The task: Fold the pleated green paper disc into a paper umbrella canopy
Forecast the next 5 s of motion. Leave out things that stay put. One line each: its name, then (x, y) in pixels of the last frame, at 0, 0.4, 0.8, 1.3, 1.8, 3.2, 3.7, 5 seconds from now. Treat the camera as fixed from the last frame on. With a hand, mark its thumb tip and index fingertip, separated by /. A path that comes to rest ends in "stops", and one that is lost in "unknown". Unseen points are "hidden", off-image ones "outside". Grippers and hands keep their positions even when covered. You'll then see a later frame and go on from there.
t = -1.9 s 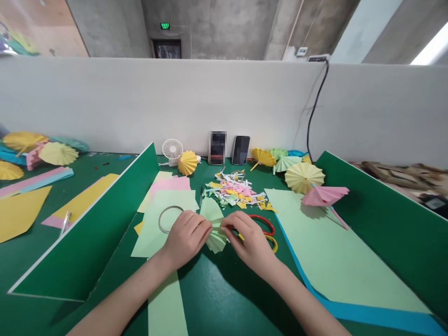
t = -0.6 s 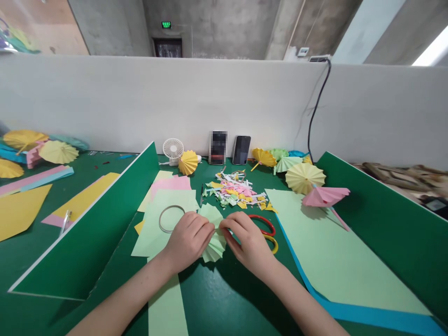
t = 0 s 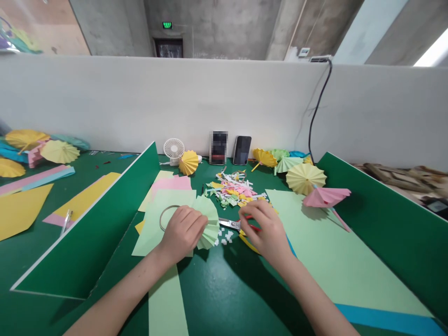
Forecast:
pleated green paper disc: (206, 222) (212, 228) (215, 224) (215, 225) (214, 225) (212, 231) (212, 229) (216, 222)
left hand: (205, 222)/(208, 225) (209, 226)/(211, 228) (204, 222)/(208, 223) (206, 225)/(212, 227) (204, 225)/(210, 227) (213, 233)/(214, 234) (210, 228)/(213, 229) (205, 221)/(207, 222)
right hand: (240, 217)/(233, 219) (228, 227)/(220, 229) (232, 218)/(230, 213) (233, 219)/(228, 223) (232, 219)/(225, 219) (222, 230)/(217, 234) (227, 227)/(222, 227) (234, 219)/(229, 223)

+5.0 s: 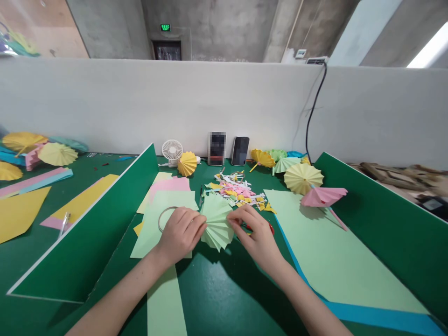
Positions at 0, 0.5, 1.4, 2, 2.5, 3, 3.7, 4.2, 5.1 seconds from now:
pleated green paper disc: (214, 222) (212, 229) (213, 230) (213, 234) (213, 235) (214, 235) (211, 230) stops
left hand: (204, 222)/(206, 222) (208, 228)/(209, 230) (208, 230)/(209, 231) (210, 230)/(212, 230) (211, 231)/(211, 232) (212, 233)/(211, 237) (207, 227)/(208, 228) stops
right hand: (232, 219)/(228, 224) (225, 228)/(219, 230) (227, 223)/(223, 223) (227, 225)/(221, 228) (225, 227)/(220, 231) (222, 231)/(219, 235) (231, 223)/(226, 223) (226, 226)/(222, 231) (237, 217)/(233, 214)

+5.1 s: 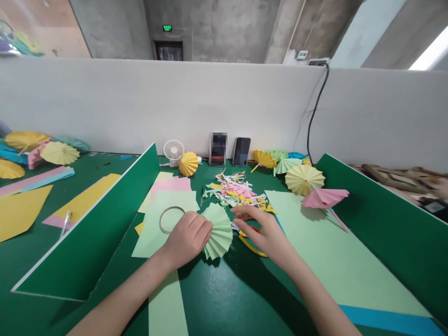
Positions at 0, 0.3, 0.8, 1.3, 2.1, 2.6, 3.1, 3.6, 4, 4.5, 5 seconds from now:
pleated green paper disc: (215, 231) (217, 232) (216, 236) (216, 237) (216, 230) (216, 232) (217, 233) (219, 242) (221, 249) (214, 233) (216, 234)
left hand: (209, 227)/(208, 230) (211, 232)/(211, 235) (213, 231)/(213, 233) (214, 234)/(213, 238) (211, 230)/(213, 229) (212, 229)/(212, 232) (212, 230)/(212, 233) (213, 236)/(211, 242) (217, 242)/(214, 246) (209, 228)/(210, 231) (210, 230)/(211, 232)
right hand: (239, 218)/(234, 215) (231, 226)/(227, 226) (229, 227)/(224, 232) (230, 231)/(227, 236) (230, 226)/(226, 230) (229, 229)/(225, 233) (229, 228)/(225, 233) (231, 237)/(229, 242) (236, 243)/(232, 248) (239, 221)/(237, 225) (232, 220)/(227, 215)

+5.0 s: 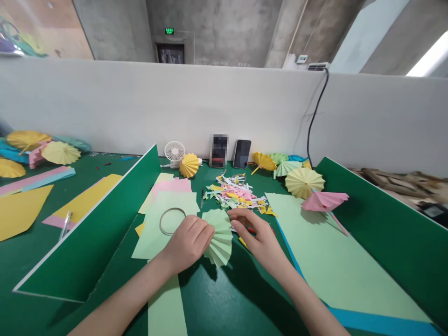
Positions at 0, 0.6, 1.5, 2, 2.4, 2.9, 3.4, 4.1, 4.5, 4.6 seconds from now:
pleated green paper disc: (216, 236) (216, 232) (215, 231) (213, 228) (215, 229) (214, 231) (214, 233) (210, 228) (214, 227) (215, 226)
right hand: (233, 222)/(228, 217) (230, 228)/(224, 231) (230, 232)/(223, 236) (241, 218)/(237, 220) (228, 229)/(223, 231) (227, 230)/(223, 233) (223, 234)/(219, 237) (237, 221)/(233, 223) (228, 229)/(224, 234) (229, 228)/(225, 233)

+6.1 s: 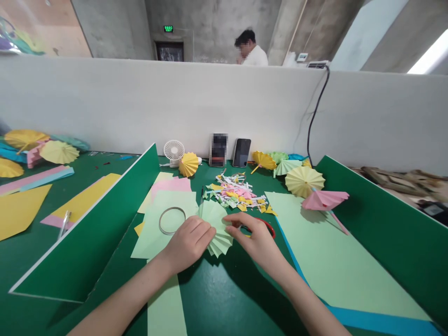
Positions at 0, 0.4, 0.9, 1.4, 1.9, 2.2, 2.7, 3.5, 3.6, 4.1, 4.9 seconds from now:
left hand: (210, 233)/(215, 232) (209, 231)/(212, 231) (209, 231)/(213, 233) (208, 230)/(212, 232) (210, 229)/(214, 229) (213, 232)/(214, 232) (211, 230)/(211, 232) (211, 227)/(213, 206) (211, 226)/(213, 206) (209, 224)/(211, 206) (210, 217)/(207, 201)
right hand: (229, 226)/(224, 222) (229, 224)/(225, 224) (230, 222)/(227, 228) (231, 223)/(226, 224) (230, 226)/(225, 229) (228, 228)/(222, 232) (228, 227)/(222, 231) (231, 221)/(231, 229) (232, 221)/(232, 228) (234, 220)/(233, 227) (231, 222)/(227, 222)

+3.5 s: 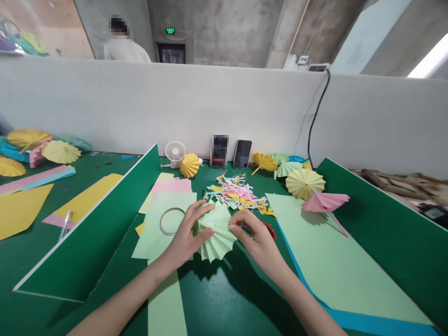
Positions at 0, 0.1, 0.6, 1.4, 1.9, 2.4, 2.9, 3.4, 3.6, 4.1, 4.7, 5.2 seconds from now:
pleated green paper disc: (216, 231) (216, 231) (217, 230) (214, 225) (215, 227) (217, 230) (217, 232) (218, 233) (217, 232) (207, 220) (214, 228) (210, 227)
left hand: (213, 228)/(214, 207) (212, 227)/(214, 207) (210, 225)/(212, 207) (211, 218)/(208, 202) (209, 218)/(210, 206) (210, 227)/(214, 227) (212, 229)/(212, 233) (212, 232)/(216, 235) (210, 230)/(214, 232) (201, 217)/(202, 219) (208, 227)/(211, 228) (205, 221)/(206, 224)
right hand: (232, 222)/(232, 230) (233, 222)/(233, 230) (235, 221)/(234, 228) (232, 223)/(228, 223) (233, 224)/(230, 227) (230, 227)/(227, 231) (229, 229)/(223, 235) (227, 232)/(223, 238) (229, 231)/(224, 236) (245, 216)/(241, 220) (233, 228)/(228, 235) (227, 230)/(225, 230)

